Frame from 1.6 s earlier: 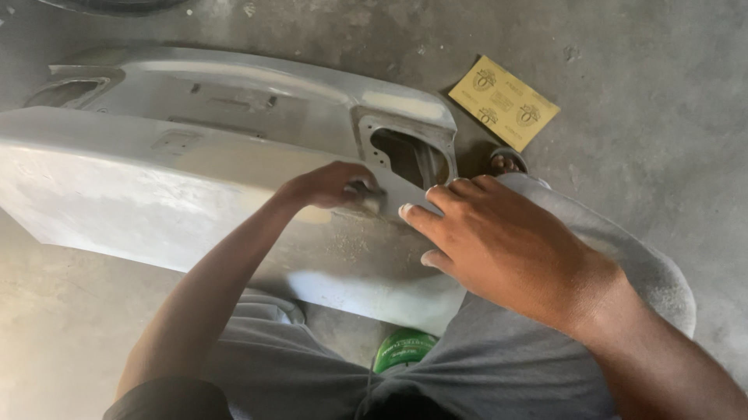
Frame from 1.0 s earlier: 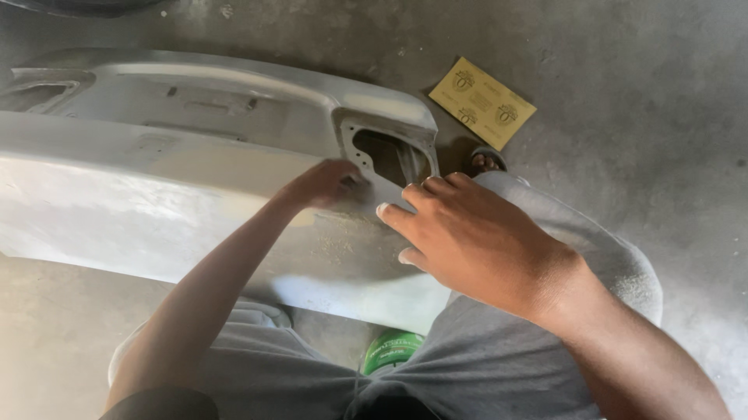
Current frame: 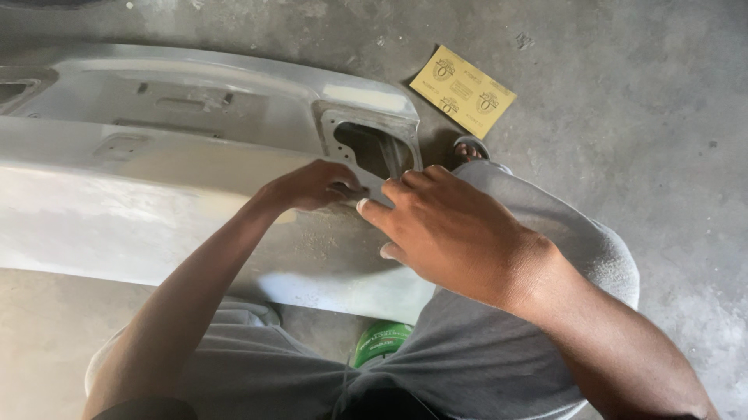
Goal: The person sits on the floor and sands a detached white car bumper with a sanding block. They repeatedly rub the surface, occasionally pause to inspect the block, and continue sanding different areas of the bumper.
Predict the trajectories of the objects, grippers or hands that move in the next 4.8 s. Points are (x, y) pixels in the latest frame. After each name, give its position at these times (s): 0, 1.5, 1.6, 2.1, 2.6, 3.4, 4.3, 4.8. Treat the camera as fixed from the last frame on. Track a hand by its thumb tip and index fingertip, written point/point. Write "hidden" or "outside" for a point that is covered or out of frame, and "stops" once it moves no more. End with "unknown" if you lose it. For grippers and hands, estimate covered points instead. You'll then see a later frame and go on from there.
small grey sanding block: (351, 195) (339, 194) (302, 157) (332, 191) (307, 196) (220, 167) (224, 169) (255, 171)
left hand: (331, 187)/(343, 176) (335, 192)/(340, 183) (325, 172)/(326, 173) (321, 193)/(326, 188) (289, 187)/(304, 186) (237, 176)/(254, 166) (236, 180)/(254, 164) (233, 185)/(241, 165)
right hand: (386, 249)/(372, 208) (386, 240)/(377, 202) (388, 230)/(386, 193) (390, 236)/(393, 202) (396, 236)/(393, 195) (386, 222)/(377, 190) (391, 207)/(377, 174) (336, 188)/(320, 140)

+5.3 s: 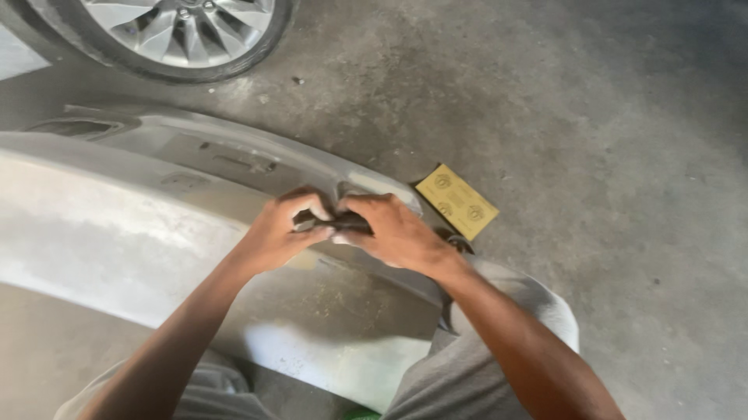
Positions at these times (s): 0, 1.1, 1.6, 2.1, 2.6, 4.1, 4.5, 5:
small grey sanding block: (335, 223) (397, 209) (389, 209) (387, 212) (387, 219) (318, 216) (312, 204) (325, 202)
left hand: (329, 230)/(324, 219) (292, 252)/(276, 239) (295, 241)/(281, 237) (294, 234)/(280, 238) (282, 229)/(282, 234) (272, 215)/(274, 197) (279, 209)/(267, 183) (284, 208)/(270, 185)
right hand: (339, 236)/(339, 214) (402, 221)/(403, 203) (395, 212)/(397, 201) (393, 216)/(395, 206) (391, 223)/(387, 206) (300, 215)/(300, 200) (306, 209)/(305, 198) (317, 206)/(319, 196)

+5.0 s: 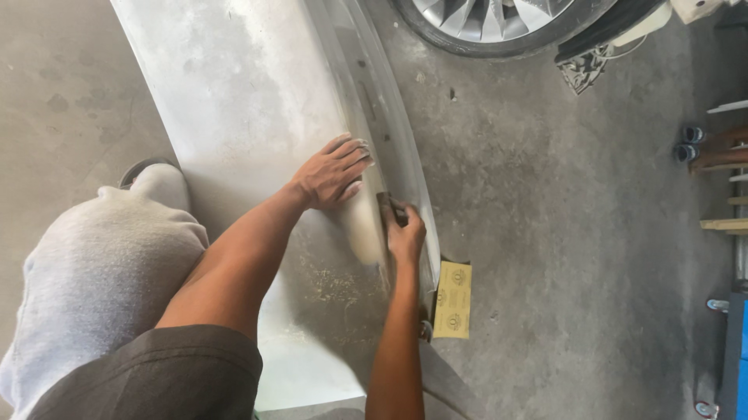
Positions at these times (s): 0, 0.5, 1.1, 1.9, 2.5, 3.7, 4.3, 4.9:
small grey sanding block: (388, 209) (386, 210) (376, 208) (375, 207) (380, 209) (370, 203) (375, 204) (377, 208)
right hand: (381, 206)/(387, 200) (381, 211)/(385, 203) (379, 215)/(382, 201) (378, 215)/(380, 197) (379, 218)/(383, 203) (373, 207)/(378, 193) stops

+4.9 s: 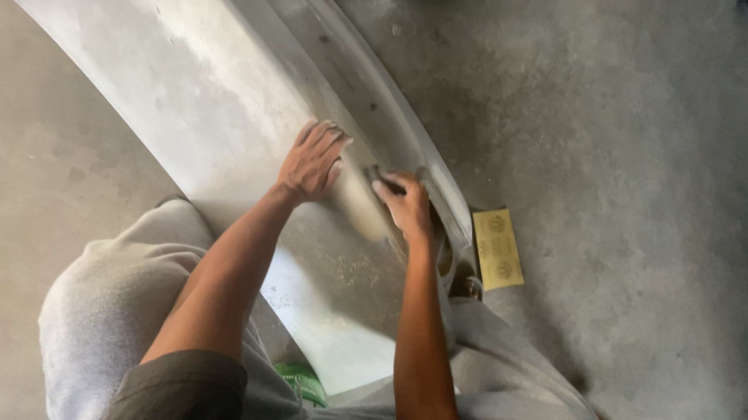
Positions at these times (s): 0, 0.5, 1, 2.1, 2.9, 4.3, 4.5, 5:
small grey sanding block: (380, 180) (370, 177) (361, 174) (362, 168) (371, 167) (367, 171) stops
left hand: (350, 154)/(359, 124) (349, 157)/(360, 121) (330, 183)/(351, 145) (296, 177)/(320, 131) (303, 175)/(321, 129) (312, 171)/(317, 125) (318, 173)/(322, 127) (316, 165)/(325, 123)
right hand: (369, 179)/(373, 168) (363, 186)/(371, 170) (352, 169)/(361, 154) (352, 172)/(362, 158) (359, 163)/(373, 162) (347, 172)/(352, 164) (348, 162)/(360, 153) (353, 167)/(366, 162)

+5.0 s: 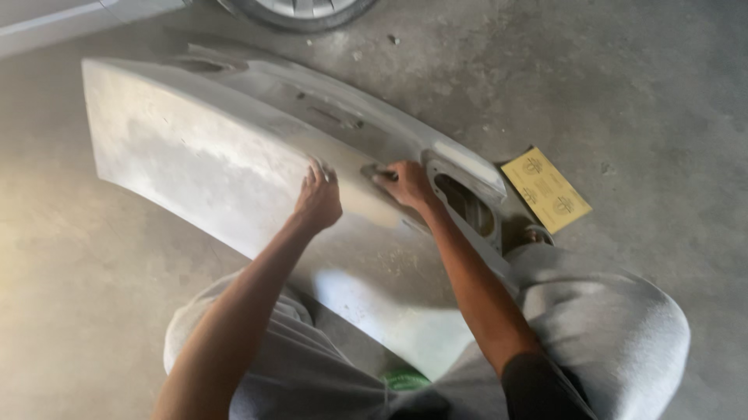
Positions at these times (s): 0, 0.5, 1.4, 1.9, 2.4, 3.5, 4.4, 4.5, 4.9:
small grey sanding block: (378, 174) (371, 179) (424, 143) (339, 167) (359, 186) (339, 172) (356, 196) (353, 186) (349, 189)
left hand: (333, 189)/(326, 153) (334, 193)/(327, 159) (411, 158)/(414, 137) (340, 168)/(351, 162) (348, 180)/(359, 179) (338, 181)/(348, 175) (337, 179)/(359, 182) (345, 180)/(360, 184) (325, 174)/(345, 170)
right hand: (359, 176)/(371, 166) (357, 181)/(357, 168) (459, 163)/(468, 132) (504, 246)/(495, 211) (496, 233)/(489, 200) (493, 227)/(487, 194) (478, 232)/(476, 200) (477, 230)/(478, 201) (475, 226)/(482, 202)

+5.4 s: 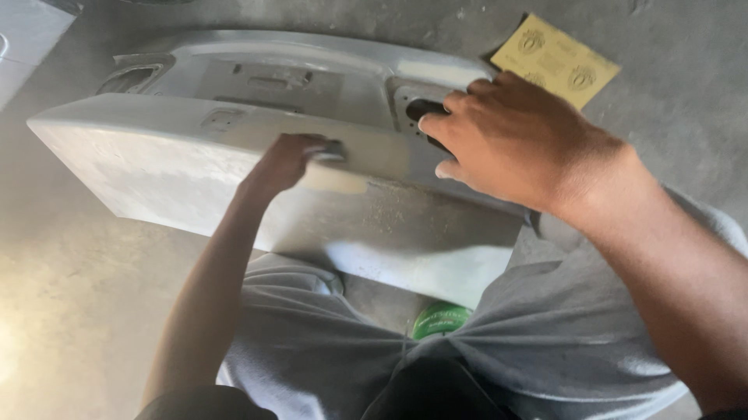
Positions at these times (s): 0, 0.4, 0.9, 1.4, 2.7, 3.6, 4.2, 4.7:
small grey sanding block: (328, 150) (298, 139) (296, 133) (352, 157) (354, 119) (347, 117) (390, 151) (328, 120)
left hand: (297, 145)/(319, 135) (294, 143)/(319, 136) (303, 137)/(326, 138) (313, 151)/(342, 149) (360, 131)/(351, 122) (354, 136)/(363, 119) (369, 144)/(371, 137) (329, 135)/(333, 124)
right hand: (443, 167)/(448, 130) (437, 171)/(450, 137) (438, 169)/(449, 133) (441, 170)/(445, 129) (432, 168)/(427, 133) (433, 164)/(433, 132) (431, 173)/(431, 140) (439, 166)/(434, 134)

